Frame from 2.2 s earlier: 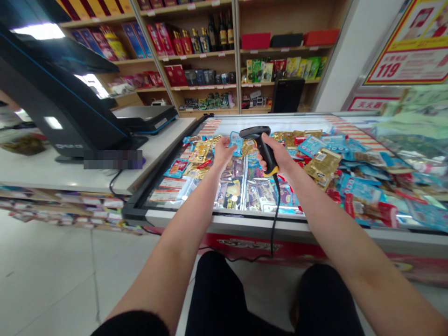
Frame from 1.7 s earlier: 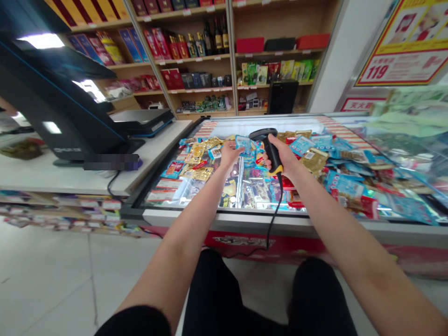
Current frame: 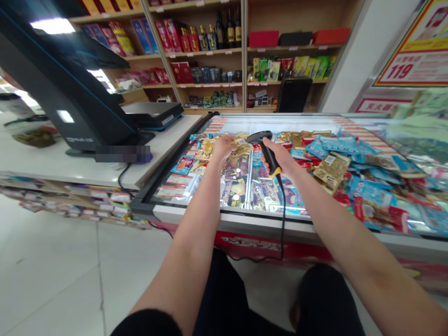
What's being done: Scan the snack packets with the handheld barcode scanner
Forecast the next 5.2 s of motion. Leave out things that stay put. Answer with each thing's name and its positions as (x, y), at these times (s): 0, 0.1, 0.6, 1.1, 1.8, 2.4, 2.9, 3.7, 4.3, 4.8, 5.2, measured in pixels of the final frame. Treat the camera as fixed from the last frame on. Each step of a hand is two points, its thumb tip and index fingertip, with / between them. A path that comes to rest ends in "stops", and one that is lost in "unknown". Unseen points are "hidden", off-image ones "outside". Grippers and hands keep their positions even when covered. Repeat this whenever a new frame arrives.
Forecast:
black and yellow barcode scanner: (267, 150) (268, 149) (271, 147) (271, 148) (271, 149) (313, 144) (375, 142) (268, 149) (259, 153) stops
gold snack packet: (240, 145) (239, 144) (239, 143) (239, 144) (239, 144) (278, 142) (328, 146) hidden hidden hidden hidden
left hand: (236, 149)/(236, 141) (237, 147)/(234, 140) (237, 142)/(233, 135) (237, 143)/(235, 137) (238, 143)/(235, 138) (278, 138)/(270, 136) (320, 136)/(317, 130) (226, 149)/(229, 147) (228, 149)/(227, 145) (230, 145)/(228, 142) (230, 144)/(227, 142)
right hand: (263, 137)/(261, 150) (265, 136)/(263, 150) (269, 133)/(266, 148) (268, 133)/(265, 148) (268, 135)/(264, 149) (313, 128)/(304, 141) (386, 119)/(358, 137) (263, 135)/(262, 148) (254, 142)/(253, 154) (251, 143)/(252, 156) (252, 143)/(251, 157)

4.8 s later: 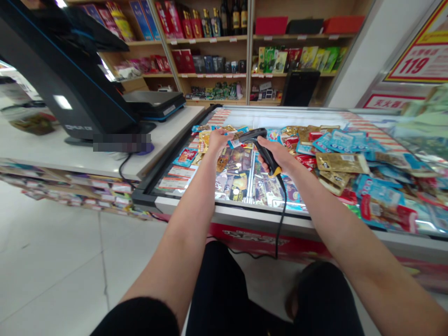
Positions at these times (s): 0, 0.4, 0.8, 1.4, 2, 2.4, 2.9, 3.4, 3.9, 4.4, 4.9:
black and yellow barcode scanner: (262, 148) (262, 149) (262, 149) (267, 148) (348, 134) (348, 139) (289, 140) (270, 144) (266, 146) stops
blue and brown snack packet: (237, 139) (238, 138) (238, 137) (242, 138) (315, 124) hidden hidden hidden hidden hidden hidden
gold snack packet: hidden hidden hidden hidden hidden hidden (247, 133) (236, 140) (240, 135) stops
left hand: (234, 137)/(232, 134) (233, 137)/(231, 134) (234, 136)/(231, 133) (239, 137)/(235, 134) (306, 128)/(302, 124) (283, 140)/(286, 135) (253, 138)/(250, 136) (233, 151)/(233, 148) (238, 141)/(234, 139) (238, 134)/(231, 134) (232, 133)/(229, 132)
right hand: (257, 135)/(257, 150) (257, 136)/(256, 150) (257, 135)/(257, 150) (263, 135)/(262, 150) (353, 112)/(333, 130) (352, 119)/(335, 136) (283, 124)/(282, 138) (264, 130)/(265, 144) (261, 135)/(261, 148) stops

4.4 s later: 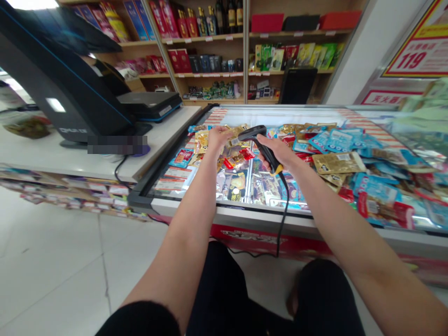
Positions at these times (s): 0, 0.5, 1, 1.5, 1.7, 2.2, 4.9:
black and yellow barcode scanner: (262, 146) (263, 146) (264, 146) (299, 140) (339, 130) (310, 140) (260, 146)
gold snack packet: (236, 134) (234, 133) (236, 135) (267, 136) (302, 132) hidden hidden
red snack packet: (238, 159) (238, 159) (238, 159) (238, 159) (238, 159) (246, 153) hidden
left hand: (234, 133)/(227, 133) (229, 133)/(225, 131) (231, 134)/(227, 134) (261, 137)/(259, 130) (292, 133)/(291, 126) (255, 153)/(257, 145) unknown
right hand: (256, 134)/(257, 150) (256, 134)/(259, 150) (258, 134)/(259, 150) (296, 122)/(291, 137) (339, 109)/(323, 126) (306, 124)/(303, 139) (255, 134)/(253, 148)

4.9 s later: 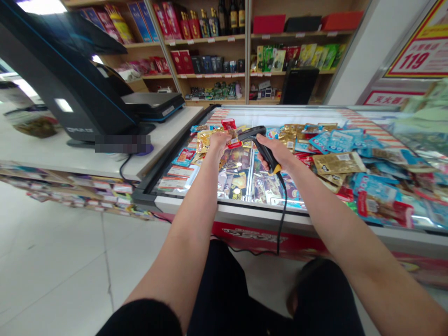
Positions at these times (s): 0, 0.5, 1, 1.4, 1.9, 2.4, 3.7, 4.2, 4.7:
black and yellow barcode scanner: (261, 146) (261, 146) (262, 146) (273, 147) (341, 134) (317, 140) (261, 147) (262, 140) (261, 144)
red snack packet: hidden (232, 135) (232, 135) (246, 139) (299, 134) hidden hidden hidden hidden
gold snack packet: hidden hidden hidden hidden hidden hidden (227, 157) (240, 136) (239, 136)
right hand: (256, 134)/(255, 148) (256, 135)/(254, 148) (257, 133)/(255, 147) (268, 135)/(269, 148) (341, 115)/(327, 132) (313, 124)/(309, 139) (258, 137)/(258, 147) (257, 127)/(259, 140) (256, 133)/(257, 146)

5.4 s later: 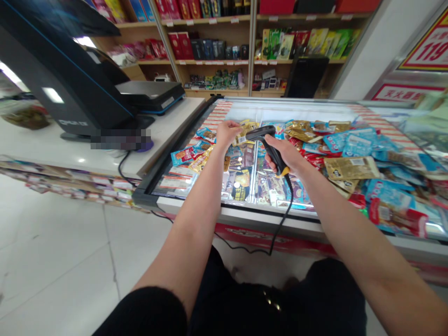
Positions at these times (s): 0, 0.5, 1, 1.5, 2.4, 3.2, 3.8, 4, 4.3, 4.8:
black and yellow barcode scanner: (269, 147) (269, 147) (268, 146) (271, 144) (332, 128) (251, 136) (260, 132) (265, 133) (276, 134) (277, 135)
gold snack packet: (243, 133) (243, 132) (243, 132) (244, 131) (302, 133) hidden hidden hidden hidden hidden
blue and brown snack packet: hidden hidden hidden hidden (213, 135) (204, 135) (225, 131) (230, 129) (245, 133) (248, 131)
left hand: (240, 130)/(239, 129) (240, 130)/(238, 129) (238, 129)/(237, 128) (241, 129)/(238, 128) (288, 136)/(292, 134) (223, 140)/(204, 131) (225, 139)/(223, 139) (226, 139)/(226, 128) (241, 132)/(240, 128) (244, 130)/(243, 129)
right hand: (264, 135)/(264, 149) (263, 135)/(264, 150) (263, 134)/(264, 150) (266, 133)/(266, 148) (329, 114)/(323, 126) (245, 130)/(248, 137) (251, 134)/(256, 136) (255, 133)/(262, 136) (268, 138)/(273, 139) (269, 141)/(278, 145)

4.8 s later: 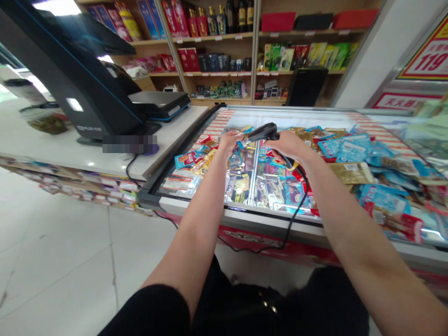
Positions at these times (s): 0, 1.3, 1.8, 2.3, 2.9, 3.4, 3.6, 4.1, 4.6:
black and yellow barcode scanner: (273, 141) (341, 123) (311, 137) (259, 142) (268, 142) (266, 143) (267, 143) (267, 143) (270, 144)
blue and brown snack packet: (245, 137) (322, 134) hidden hidden hidden hidden hidden hidden hidden
light blue snack packet: (234, 153) (234, 153) (234, 153) (231, 155) (244, 141) (237, 136) (237, 135) (237, 135) (242, 135)
left hand: (243, 136)/(243, 135) (302, 135)/(301, 132) (272, 144)/(276, 140) (231, 165)/(233, 150) (241, 145)/(243, 131) (235, 139)/(235, 132) (234, 138)/(235, 131) (234, 139)/(236, 130) (241, 139)/(239, 127)
right hand: (266, 146)/(274, 150) (327, 126)/(331, 132) (299, 140)/(305, 147) (253, 146)/(258, 152) (261, 144)/(265, 147) (260, 146)/(264, 152) (260, 147)/(264, 152) (259, 147)/(265, 152) (263, 147)/(268, 153)

